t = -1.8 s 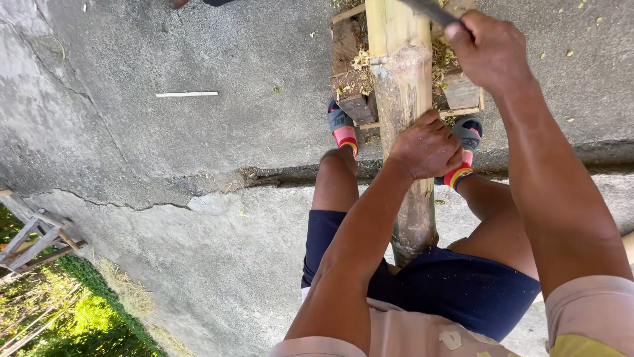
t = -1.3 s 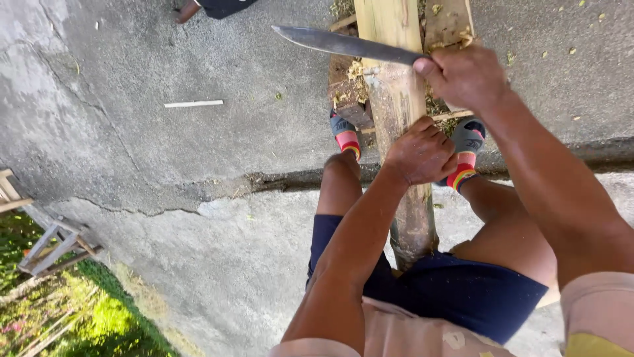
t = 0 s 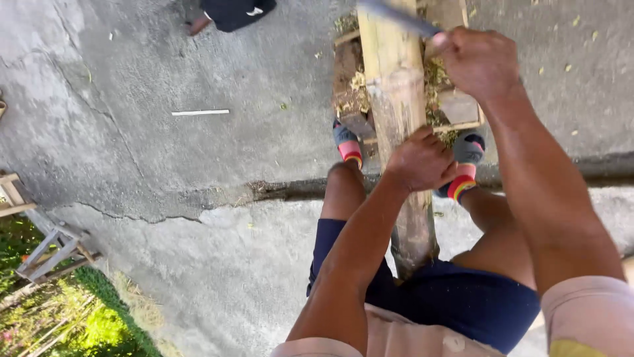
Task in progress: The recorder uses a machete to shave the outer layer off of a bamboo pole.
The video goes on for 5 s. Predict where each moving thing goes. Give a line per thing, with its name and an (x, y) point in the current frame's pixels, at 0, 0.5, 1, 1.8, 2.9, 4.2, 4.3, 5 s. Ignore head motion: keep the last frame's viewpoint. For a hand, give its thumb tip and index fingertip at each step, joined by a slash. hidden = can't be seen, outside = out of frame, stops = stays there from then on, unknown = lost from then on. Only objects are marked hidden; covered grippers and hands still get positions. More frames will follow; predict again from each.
long steel machete with black handle: (401, 17) (377, 47) (396, 85) (402, 82) (401, 80) (400, 92) (405, 75) (408, 78)
left hand: (462, 160)/(436, 160) (462, 162)/(434, 161) (410, 126)/(406, 121) (340, 73)/(327, 69) (343, 70)/(332, 62) (339, 75)/(331, 73) (337, 81)/(329, 75) (359, 98)/(374, 79)
right hand: (438, 36)/(457, 55) (412, 62)/(432, 75) (429, 93)/(445, 84) (447, 65)/(457, 83) (450, 80)/(458, 92) (449, 77)/(456, 88) (444, 81)/(460, 84) (449, 77)/(459, 94)

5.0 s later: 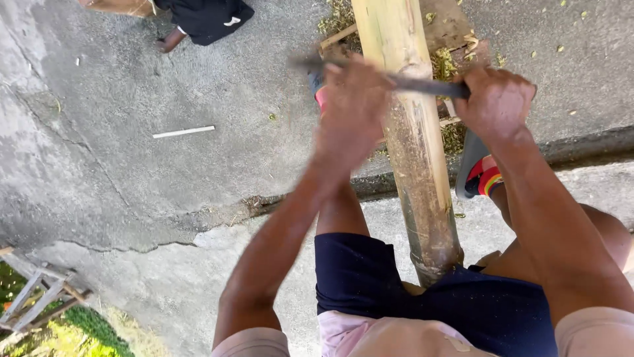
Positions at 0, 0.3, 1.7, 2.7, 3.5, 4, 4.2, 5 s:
long steel machete with black handle: (414, 84) (400, 57) hidden hidden (393, 29) (397, 57) outside (387, 43)
thick bamboo pole: (409, 111) (401, 107) (406, 85) (404, 88) (404, 83) (404, 84) (404, 83) (396, 92)
left hand: (368, 111)/(384, 90) (463, 148)/(447, 146) (463, 131)/(448, 133) (459, 133)/(447, 133) (461, 131)/(447, 130) (459, 131)/(445, 130) (458, 133)/(445, 132) (454, 133)/(439, 130)
right hand: (459, 80)/(470, 96) (451, 55)/(463, 63) outside outside (423, 23)/(454, 25) (419, 52)/(450, 51) (430, 6)/(458, 13) (416, 38)/(441, 28)

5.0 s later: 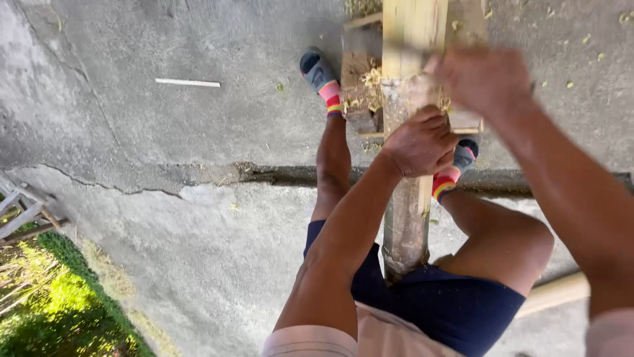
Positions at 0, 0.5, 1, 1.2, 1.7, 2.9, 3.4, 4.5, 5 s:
long steel machete with black handle: (411, 50) (417, 36) (424, 34) (415, 63) (416, 88) (412, 81) (420, 98) stops
thick bamboo pole: (409, 99) (414, 108) (415, 108) (416, 112) (415, 124) (409, 117) (417, 132) stops
left hand: (454, 152)/(441, 146) (455, 159)/(441, 153) (458, 158)/(444, 153) (454, 188)/(438, 183) (464, 206)/(442, 202) (456, 201)/(443, 194) (393, 88)/(389, 72) (395, 41)/(366, 52) (390, 41)/(366, 49)
right hand: (440, 52)/(466, 47) (445, 68)/(479, 79) (449, 61)/(480, 87) (432, 82)/(455, 90) (451, 87)/(473, 97) (439, 116)/(454, 115) (438, 136)/(458, 123) (437, 126)/(455, 139) (432, 128)/(454, 147)

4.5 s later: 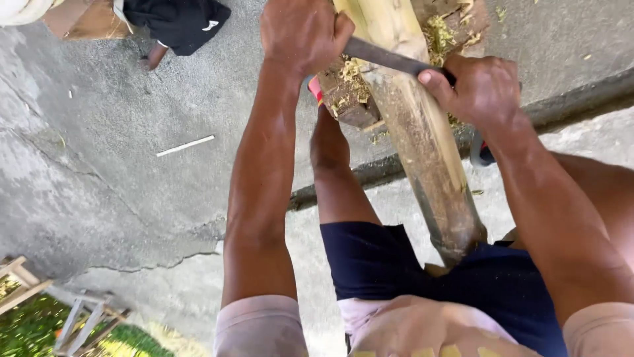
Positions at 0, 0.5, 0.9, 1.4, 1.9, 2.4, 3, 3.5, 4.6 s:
long steel machete with black handle: (394, 61) (390, 62) (389, 81) (387, 65) (387, 68) (388, 82) (384, 78) (378, 75) (378, 63)
left hand: (343, 20)/(320, 43) (340, 22)/(320, 40) (345, 37)/(319, 63) (334, 29)/(312, 57) (335, 35)/(312, 61) (336, 38)/(310, 68) (340, 26)/(310, 58) stops
right hand: (422, 86)/(450, 93) (418, 91)/(452, 100) (419, 88)/(450, 95) (417, 90)/(454, 95) (414, 92)/(447, 97) (416, 83)/(451, 89) (419, 91)/(438, 94) (414, 89)/(434, 104) (414, 95)/(445, 97)

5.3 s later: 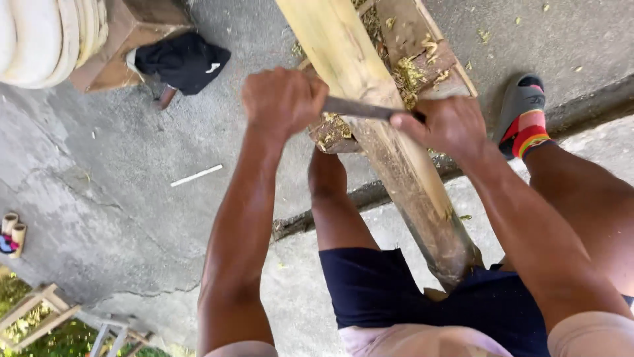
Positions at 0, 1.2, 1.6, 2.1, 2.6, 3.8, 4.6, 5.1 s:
long steel machete with black handle: (367, 111) (370, 106) (364, 92) (367, 102) (365, 107) (371, 103) (363, 102) (354, 81)

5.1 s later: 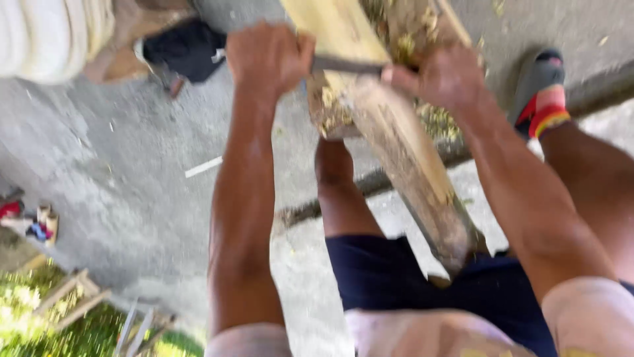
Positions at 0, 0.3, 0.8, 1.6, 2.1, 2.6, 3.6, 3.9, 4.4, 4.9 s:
long steel machete with black handle: (355, 67) (362, 85) (365, 82) (361, 81) (373, 87) (383, 95) (349, 29) (351, 20) (347, 64) (345, 25)
thick bamboo pole: (377, 107) (377, 107) (377, 107) (377, 101) (382, 109) (384, 111) (384, 105) (383, 105) (380, 101) (382, 94)
left hand: (312, 52)/(288, 84) (316, 49)/(293, 80) (314, 46)/(293, 78) (436, 160)/(424, 157) (468, 167)/(442, 162) (464, 154)/(445, 153) stops
right hand: (396, 97)/(426, 101) (394, 99)/(419, 106) (394, 93)/(416, 95) (398, 98)/(422, 102) (408, 100)/(435, 94) (418, 99)/(446, 98) (385, 44)/(407, 55) (383, 38)/(404, 49) (382, 56)/(410, 57) (381, 31)/(418, 35)

